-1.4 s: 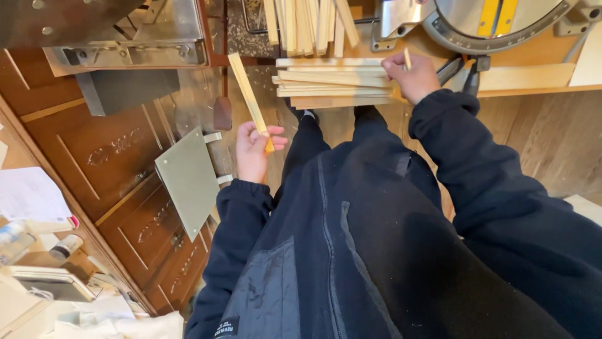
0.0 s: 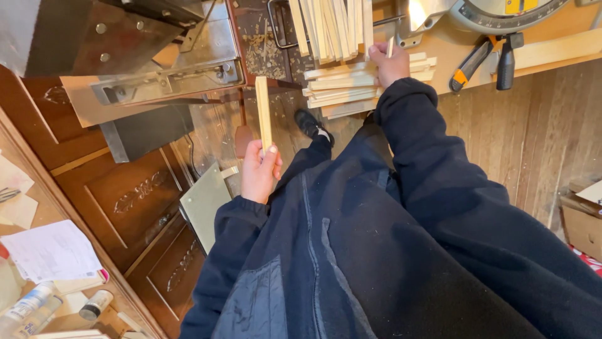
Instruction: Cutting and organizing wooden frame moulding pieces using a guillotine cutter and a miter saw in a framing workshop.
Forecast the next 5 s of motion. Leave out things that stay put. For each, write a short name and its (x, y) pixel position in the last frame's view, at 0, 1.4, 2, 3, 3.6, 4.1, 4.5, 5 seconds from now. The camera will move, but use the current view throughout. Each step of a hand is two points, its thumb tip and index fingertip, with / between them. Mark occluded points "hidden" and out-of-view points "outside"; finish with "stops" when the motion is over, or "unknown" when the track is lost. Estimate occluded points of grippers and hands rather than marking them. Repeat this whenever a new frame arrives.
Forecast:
single wooden moulding strip: (264, 115) (410, 94) (567, 72) outside outside outside outside outside
long pale moulding strip: (365, 66) (455, 76) (594, 69) (543, 5) outside outside outside (481, 9)
pair of short wooden offcuts: (390, 48) (456, 99) (597, 88) outside outside outside outside (495, 134)
left hand: (274, 148)/(273, 146) (407, 111)/(414, 105) (408, 103)/(403, 86) (433, 118)/(426, 100) (438, 121)/(430, 104) (440, 119)/(431, 102) (444, 120)/(433, 103) (434, 116)/(426, 99)
right hand: (374, 46)/(373, 48) (433, 93)/(427, 95) outside outside outside outside outside/(548, 0) (490, 119)/(479, 126)

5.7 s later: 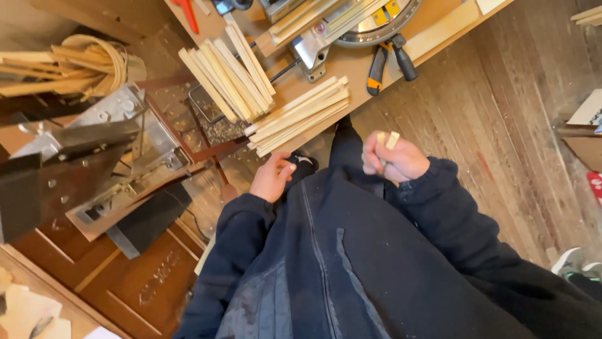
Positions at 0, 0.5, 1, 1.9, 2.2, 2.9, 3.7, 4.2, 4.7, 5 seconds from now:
pair of short wooden offcuts: (387, 146) (353, 176) (404, 173) (440, 119) (435, 119) (420, 116) (351, 93) (335, 102) stops
bundle of long wooden strips: (298, 115) (298, 115) (293, 120) (288, 123) (287, 125) (299, 163) (243, 212) (229, 199) (212, 174) (172, 197)
left hand: (293, 167)/(288, 157) (285, 170)/(274, 148) (300, 121)/(297, 97) (304, 122)/(301, 101) (303, 119)/(304, 98) (312, 153)/(315, 132) (264, 214)/(237, 198) (253, 213)/(227, 188) (235, 197)/(218, 182) (185, 223)/(165, 197)
right hand: (379, 144)/(370, 149) (351, 176)/(343, 181) (398, 172)/(387, 178) (431, 123)/(418, 129) (425, 122)/(414, 128) (409, 117)/(405, 120) (351, 95)/(356, 94) (368, 124)/(368, 119) (382, 169)/(378, 164) (353, 157)/(347, 156)

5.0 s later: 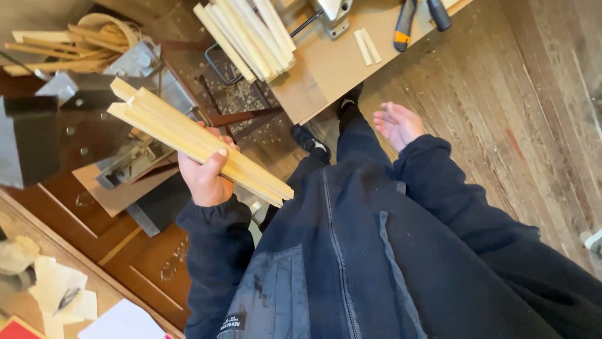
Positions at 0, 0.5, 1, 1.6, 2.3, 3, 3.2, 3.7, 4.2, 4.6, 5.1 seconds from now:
bundle of long wooden strips: (200, 146) (250, 131) (264, 137) (263, 133) (253, 125) (247, 138) (253, 138) (252, 137) (248, 143) (243, 145) (246, 140)
small bunch of long pale strips: hidden hidden (287, 124) (300, 117) (442, 73) (487, 92) (456, 96) (381, 100) (385, 103) (495, 155) (377, 326)
left hand: (221, 150)/(199, 123) (264, 129)/(247, 111) (274, 127)/(269, 113) (277, 128)/(272, 111) (270, 126)/(265, 112) (259, 134)/(252, 121) (264, 136)/(259, 124) (267, 139)/(260, 128) (260, 141)/(256, 132) (258, 142)/(253, 133) (259, 139)/(253, 127)
right hand: (392, 106)/(385, 107) (286, 145)/(277, 126) (292, 133)/(289, 125) (302, 130)/(294, 117) (436, 77)/(432, 66) (483, 96)/(480, 85) (453, 101)/(444, 91) (374, 133)/(363, 123) (384, 132)/(375, 124) (467, 156)/(472, 183) (463, 334)/(466, 336)

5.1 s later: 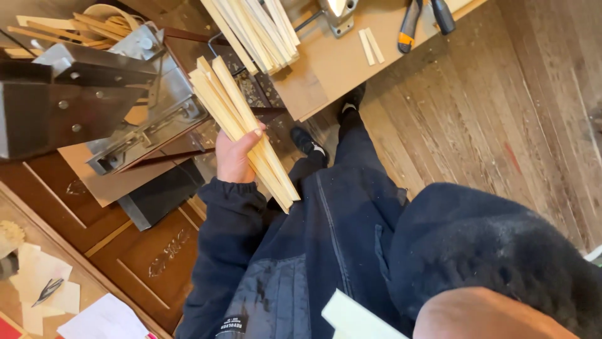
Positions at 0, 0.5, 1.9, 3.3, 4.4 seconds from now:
bundle of long wooden strips: (244, 132) (244, 138) (287, 91) (270, 127) (288, 124)
small bunch of long pale strips: (367, 322) (371, 261) outside (282, 54) (282, 54)
left hand: (256, 131)/(251, 120) (256, 135)/(250, 122) (300, 84)/(289, 79) (281, 117)/(282, 107) (301, 118)/(298, 103)
right hand: (455, 333)/(458, 336) (510, 157)/(489, 159) (354, 73)/(360, 58) (352, 67)/(353, 49) (310, 135)/(302, 134)

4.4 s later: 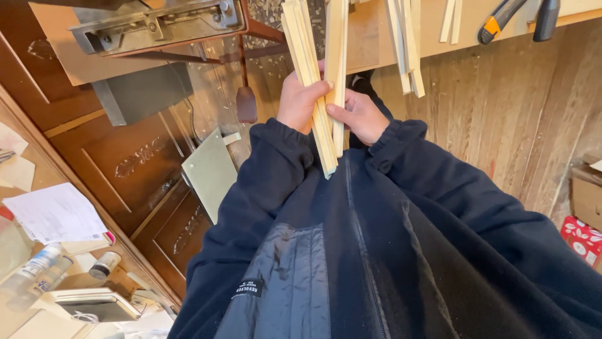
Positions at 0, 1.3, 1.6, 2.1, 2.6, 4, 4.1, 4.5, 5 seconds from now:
bundle of long wooden strips: (309, 85) (308, 91) (307, 88) (276, 79) (323, 65) (281, 84) (284, 84) (284, 81) (372, 40)
left hand: (327, 84)/(330, 65) (321, 91)/(323, 73) (327, 87)/(338, 67) (299, 77)/(306, 67) (346, 63)/(349, 55) (293, 81)/(297, 69) (295, 81)/(298, 64) (294, 74)/(298, 63) (283, 67)/(281, 34)
right hand: (329, 106)/(319, 99) (348, 107)/(342, 102) (327, 120)/(325, 115) (409, 43)/(389, 58) (347, 92)/(345, 65) (402, 34)/(413, 12) (404, 28)/(414, 8) (333, 122)/(327, 106) (356, 83)/(357, 60)

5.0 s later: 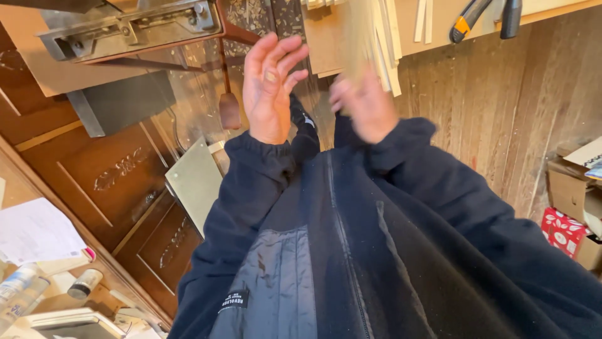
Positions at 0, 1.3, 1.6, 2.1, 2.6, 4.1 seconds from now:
bundle of shorter wooden strips: hidden outside outside (311, 10) (253, 64) (289, 103)
left hand: (270, 66)/(268, 35) outside outside (314, 8)/outside (271, 75)/(272, 67) (305, 114)/(306, 100)
right hand: (343, 85)/(343, 62) outside outside (326, 17)/(321, 8) (341, 67)/(342, 54) (329, 92)/(319, 89)

